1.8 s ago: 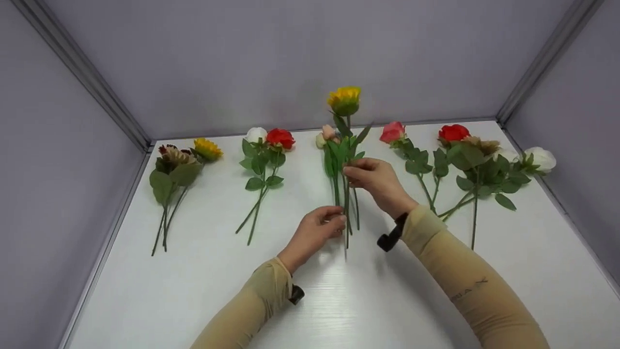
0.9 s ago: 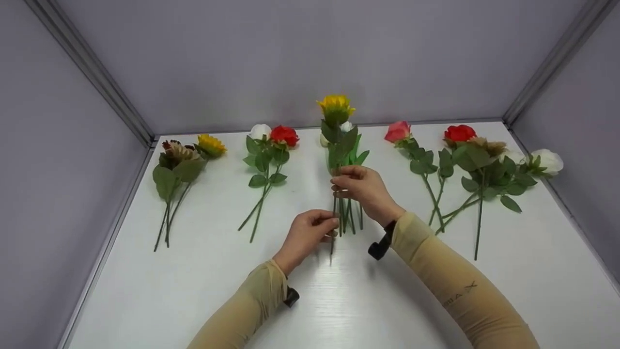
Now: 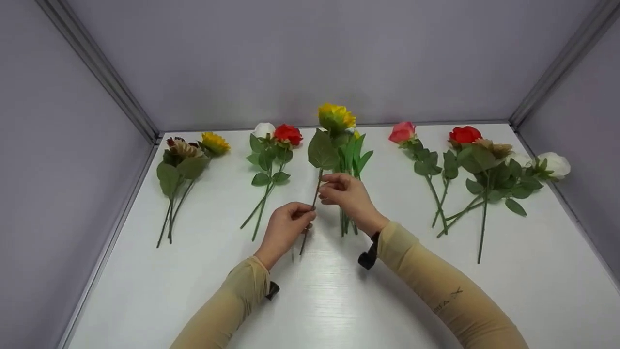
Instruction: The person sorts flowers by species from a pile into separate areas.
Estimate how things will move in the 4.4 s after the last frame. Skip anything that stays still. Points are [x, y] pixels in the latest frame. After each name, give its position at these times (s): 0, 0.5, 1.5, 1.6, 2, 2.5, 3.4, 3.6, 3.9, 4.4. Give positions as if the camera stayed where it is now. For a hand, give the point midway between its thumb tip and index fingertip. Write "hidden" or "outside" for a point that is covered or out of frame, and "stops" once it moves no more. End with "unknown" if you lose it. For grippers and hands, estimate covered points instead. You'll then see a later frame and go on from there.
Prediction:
yellow sunflower: [324, 161] [230, 158] [191, 164] [193, 164] stops
left hand: [315, 210] [227, 202] [190, 202] [192, 202] [195, 200] [192, 188] [392, 240] [418, 256] [432, 267] [429, 264]
right hand: [321, 183] [295, 208] [276, 230] [276, 230] [278, 231] [286, 224] [474, 168] [490, 180] [487, 187] [492, 185]

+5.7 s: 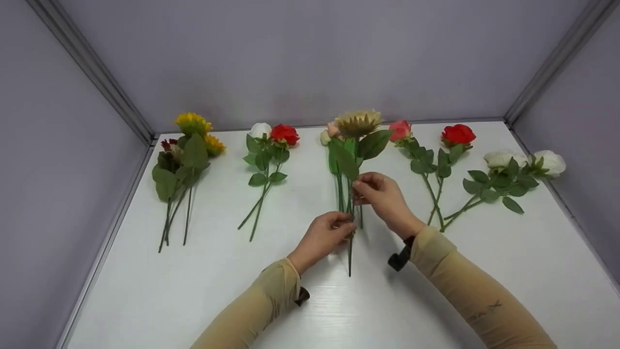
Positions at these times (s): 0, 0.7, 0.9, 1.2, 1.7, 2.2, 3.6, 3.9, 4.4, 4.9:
beige sunflower: [354, 174] [337, 177] [314, 173] [228, 157] [155, 171] [172, 170] stops
left hand: [355, 220] [338, 219] [315, 213] [238, 197] [169, 198] [182, 195] [184, 198] [182, 195] [210, 178] [333, 206]
right hand: [355, 180] [337, 183] [326, 186] [303, 199] [284, 218] [287, 221] [291, 221] [290, 220] [303, 214] [393, 173]

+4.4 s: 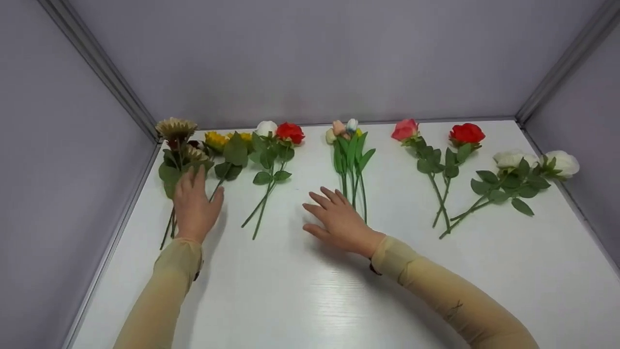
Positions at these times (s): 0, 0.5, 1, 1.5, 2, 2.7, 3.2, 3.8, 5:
pink rose: [428, 167] [428, 167] [428, 167] [428, 168] [434, 160] [407, 158] [359, 161] [333, 168] [262, 169]
left hand: [215, 176] [336, 205] [411, 257] unknown
right hand: [306, 213] [398, 172] [437, 176] [437, 184] [439, 180] [405, 175] [352, 183] [327, 187] [294, 208]

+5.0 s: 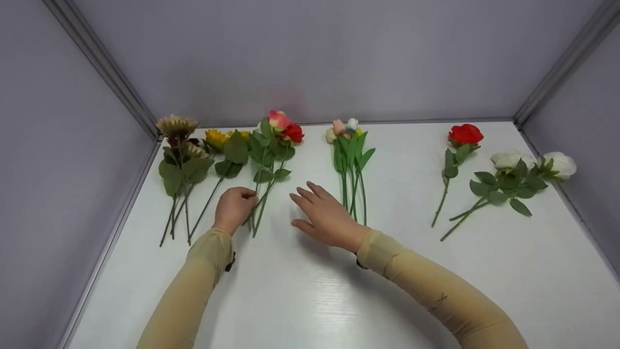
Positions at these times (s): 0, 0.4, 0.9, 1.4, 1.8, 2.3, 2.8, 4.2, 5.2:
red rose: [450, 168] [450, 168] [450, 168] [450, 168] [453, 167] [451, 169] [451, 166] [308, 169] [271, 150]
left hand: [259, 194] [267, 200] [281, 187] [369, 217] [411, 257] [414, 260] [411, 253] [313, 220] [282, 195]
right hand: [294, 206] [300, 207] [327, 191] [428, 165] [452, 165] [450, 179] [444, 179] [312, 189] [305, 182]

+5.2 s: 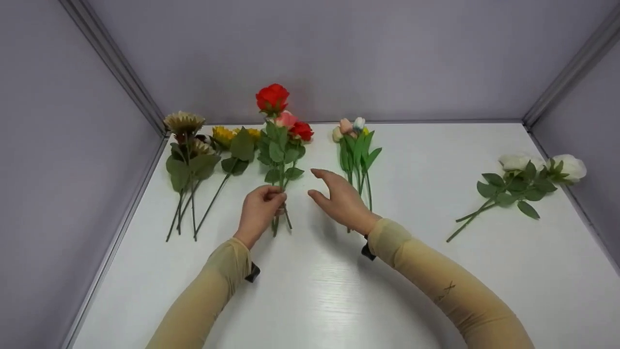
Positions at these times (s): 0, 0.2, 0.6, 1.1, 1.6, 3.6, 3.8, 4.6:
red rose: [279, 147] [275, 156] [278, 162] stops
white rose: [496, 191] [496, 191] [496, 191] [496, 191] [496, 191] [496, 189] [477, 186] [383, 173]
left hand: [288, 193] [282, 188] [285, 192] [284, 193] [289, 198] [433, 262] [430, 258] [372, 214]
right hand: [311, 181] [316, 186] [324, 190] [328, 192] [335, 190] [502, 182] unknown

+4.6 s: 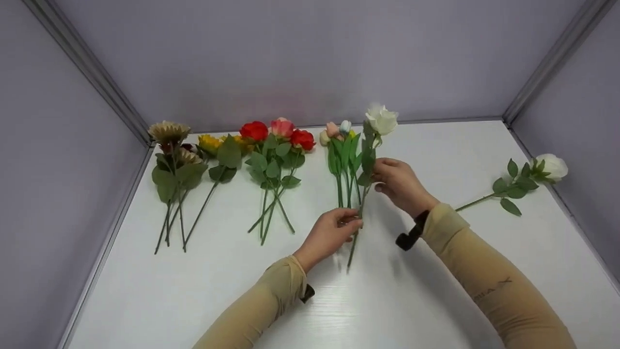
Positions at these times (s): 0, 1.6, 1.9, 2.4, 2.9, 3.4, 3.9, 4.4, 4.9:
white rose: [369, 174] [271, 161] [271, 167] stops
white rose: [511, 188] [511, 188] [511, 188] [511, 188] [506, 189] [507, 190] [479, 158] [369, 171] [323, 180]
left hand: [362, 216] [281, 189] [278, 192] [309, 186] [406, 244] [425, 262] [406, 230] [356, 212] [338, 226]
right hand: [368, 164] [344, 177] [354, 182] [398, 178] [502, 184] [502, 189] [470, 159] [371, 169] [334, 180]

